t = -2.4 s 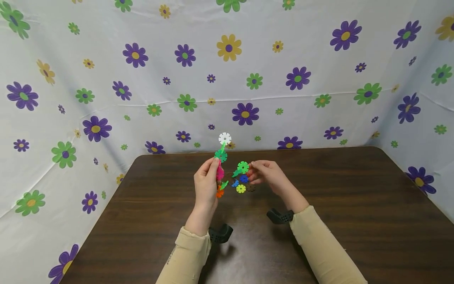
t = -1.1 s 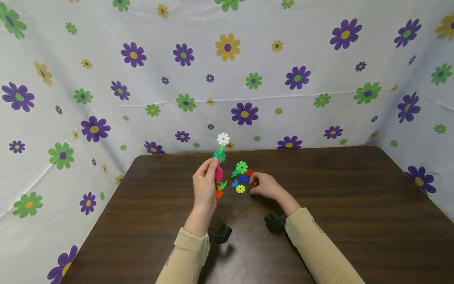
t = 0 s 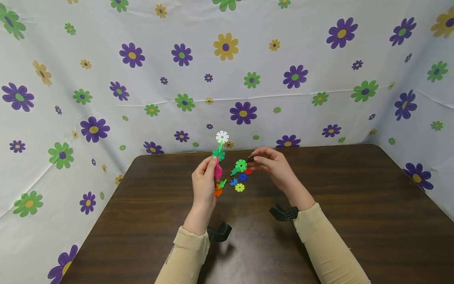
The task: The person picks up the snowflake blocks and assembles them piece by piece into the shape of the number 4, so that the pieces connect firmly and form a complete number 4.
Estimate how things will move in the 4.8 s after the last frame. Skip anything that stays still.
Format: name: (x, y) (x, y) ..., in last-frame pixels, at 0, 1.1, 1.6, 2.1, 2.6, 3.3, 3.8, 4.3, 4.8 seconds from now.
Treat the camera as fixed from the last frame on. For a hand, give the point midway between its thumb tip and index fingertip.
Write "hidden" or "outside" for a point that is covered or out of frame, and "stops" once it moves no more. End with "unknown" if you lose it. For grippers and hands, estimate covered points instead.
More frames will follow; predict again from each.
right hand: (253, 157) (247, 152) (246, 152) (244, 154) stops

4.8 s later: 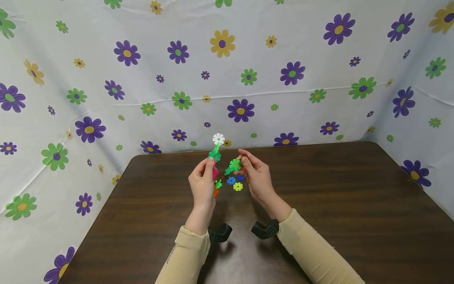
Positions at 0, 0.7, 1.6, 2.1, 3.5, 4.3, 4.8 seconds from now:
multicolored snowflake block assembly: (217, 168) (217, 168) (218, 170) (220, 172) (221, 170) (227, 157) (222, 162)
left hand: (212, 159) (213, 158) (216, 162) (220, 164) (221, 162) (232, 165) (236, 165)
right hand: (239, 154) (240, 155) (236, 172) (238, 174) (238, 168) (247, 157) (243, 160)

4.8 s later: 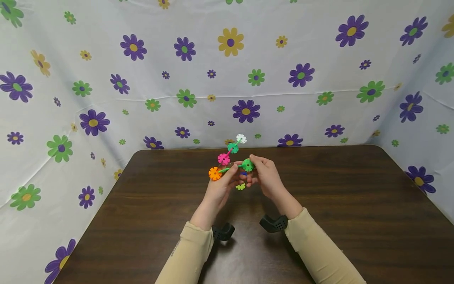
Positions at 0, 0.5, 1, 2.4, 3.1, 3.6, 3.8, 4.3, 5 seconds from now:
multicolored snowflake block assembly: (226, 161) (226, 162) (226, 161) (228, 162) (220, 159) (214, 157) (215, 156) (189, 156) (168, 157)
brown snowflake block: hidden hidden hidden hidden hidden hidden hidden (223, 157) (203, 159)
left hand: (240, 165) (241, 165) (242, 163) (242, 164) (235, 160) (228, 159) (230, 159) (203, 159) (181, 162)
right hand: (247, 160) (250, 161) (250, 158) (256, 150) (239, 185) (226, 184) (222, 180) (220, 184) (217, 185)

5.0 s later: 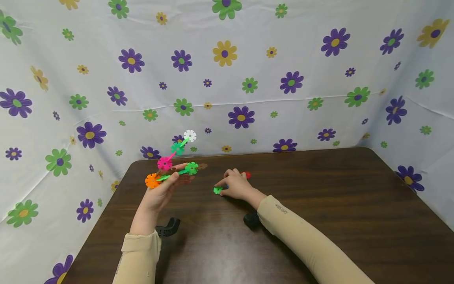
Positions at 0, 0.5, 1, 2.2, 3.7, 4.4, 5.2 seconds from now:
multicolored snowflake block assembly: (168, 165) (170, 166) (174, 166) (196, 167) (197, 166) (198, 166) (201, 169)
brown snowflake block: (202, 166) (204, 168) (207, 167) (228, 171) (227, 170) (228, 171) (231, 172)
green snowflake block: (218, 190) (219, 191) (227, 179) (238, 168) stops
left hand: (181, 170) (183, 171) (187, 171) (209, 173) (209, 172) (210, 172) (216, 174)
right hand: (216, 192) (217, 193) (226, 179) (239, 169) stops

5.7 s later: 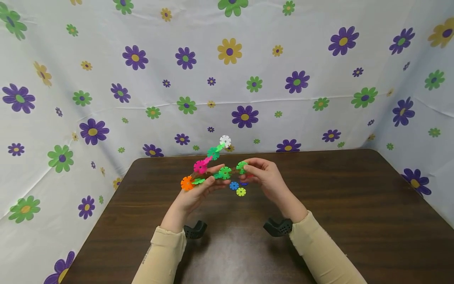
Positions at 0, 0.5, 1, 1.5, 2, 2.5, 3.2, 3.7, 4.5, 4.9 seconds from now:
yellow snowflake block: (241, 192) (241, 192) (241, 192) (241, 194) (227, 192) (230, 187) (231, 187) stops
right hand: (242, 166) (241, 187) (239, 192) (239, 197) (227, 194) (232, 188) stops

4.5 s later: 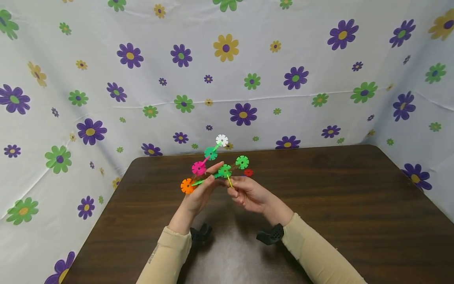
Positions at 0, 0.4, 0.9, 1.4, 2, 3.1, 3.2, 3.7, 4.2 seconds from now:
right hand: (229, 185) (229, 185) (230, 182) (234, 183) (231, 182) (229, 184) (229, 183) (233, 188) (237, 191)

